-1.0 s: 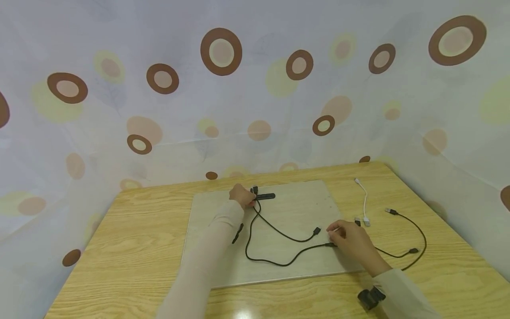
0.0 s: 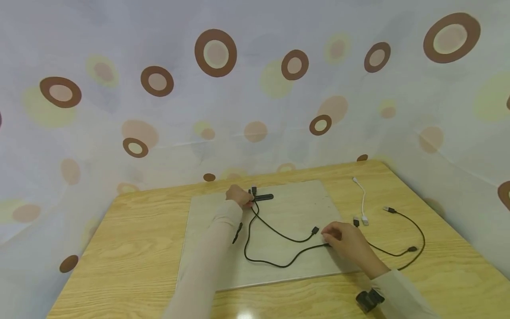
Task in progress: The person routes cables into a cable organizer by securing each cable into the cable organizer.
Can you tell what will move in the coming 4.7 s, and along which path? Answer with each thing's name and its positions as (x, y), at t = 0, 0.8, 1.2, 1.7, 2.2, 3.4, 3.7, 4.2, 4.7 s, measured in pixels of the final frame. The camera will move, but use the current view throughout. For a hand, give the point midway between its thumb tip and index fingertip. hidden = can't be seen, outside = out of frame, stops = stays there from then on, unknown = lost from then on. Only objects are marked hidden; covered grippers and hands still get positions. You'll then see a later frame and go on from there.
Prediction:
left hand: (257, 195) (255, 194) (257, 193) (261, 197) (291, 207) (355, 259) (354, 260) (357, 263) (359, 264)
right hand: (326, 233) (324, 233) (323, 231) (331, 220) (377, 195) (400, 208) stops

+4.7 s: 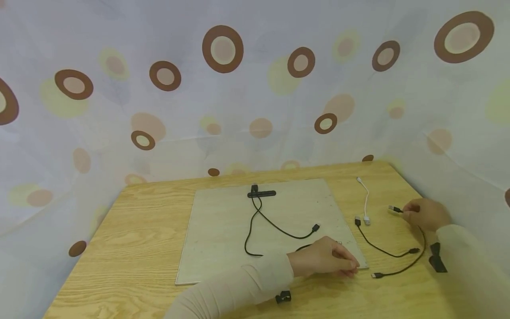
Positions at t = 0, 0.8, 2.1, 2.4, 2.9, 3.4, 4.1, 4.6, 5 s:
short black USB cable: (425, 243) (419, 255) (406, 256) (393, 257) (355, 255) (307, 247) (263, 228) (247, 228) (247, 226)
left hand: (358, 263) (367, 270) (367, 287) (358, 286) (315, 270) (270, 252) (228, 224) (220, 214) (221, 215)
right hand: (403, 211) (403, 216) (398, 214) (379, 206) (343, 200) (317, 200) (287, 191) (275, 191) (275, 192)

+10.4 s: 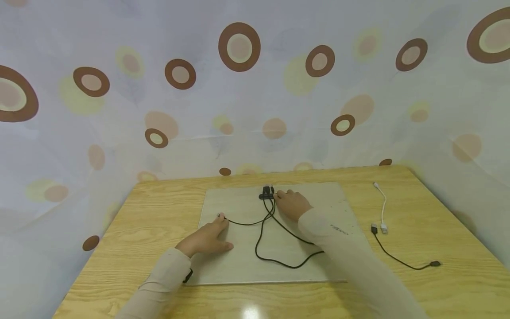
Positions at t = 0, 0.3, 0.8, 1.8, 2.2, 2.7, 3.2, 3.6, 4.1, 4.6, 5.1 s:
short white USB cable: (383, 206) (383, 206) (383, 206) (383, 206) (383, 206) (383, 206) (392, 210) (389, 206) (389, 204) (388, 200) (393, 199)
right hand: (285, 199) (285, 199) (287, 197) (288, 195) (308, 194) (374, 201) (385, 227) (392, 228) (391, 227) (394, 218) (401, 214)

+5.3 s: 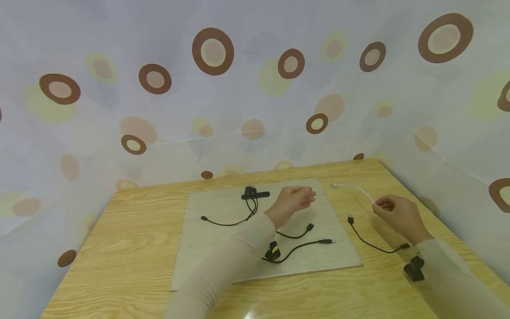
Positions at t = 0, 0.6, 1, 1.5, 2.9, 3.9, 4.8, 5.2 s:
short white USB cable: (358, 187) (352, 185) (347, 191) (347, 193) (310, 212) (270, 212) (262, 213) (259, 211)
left hand: (315, 188) (323, 190) (319, 191) (319, 189) (294, 199) (259, 212) (254, 212) (252, 212)
right hand: (375, 204) (376, 206) (373, 211) (371, 214) (347, 196) (291, 185) (270, 187) (268, 188)

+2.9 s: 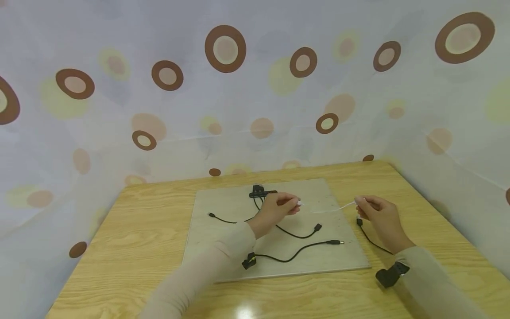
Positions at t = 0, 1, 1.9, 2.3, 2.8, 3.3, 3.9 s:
short white USB cable: (328, 212) (287, 214) (277, 215) (274, 213) (274, 213) (273, 212) hidden
left hand: (303, 199) (267, 211) (262, 210) stops
right hand: (357, 197) (300, 185) (278, 186) (276, 188) stops

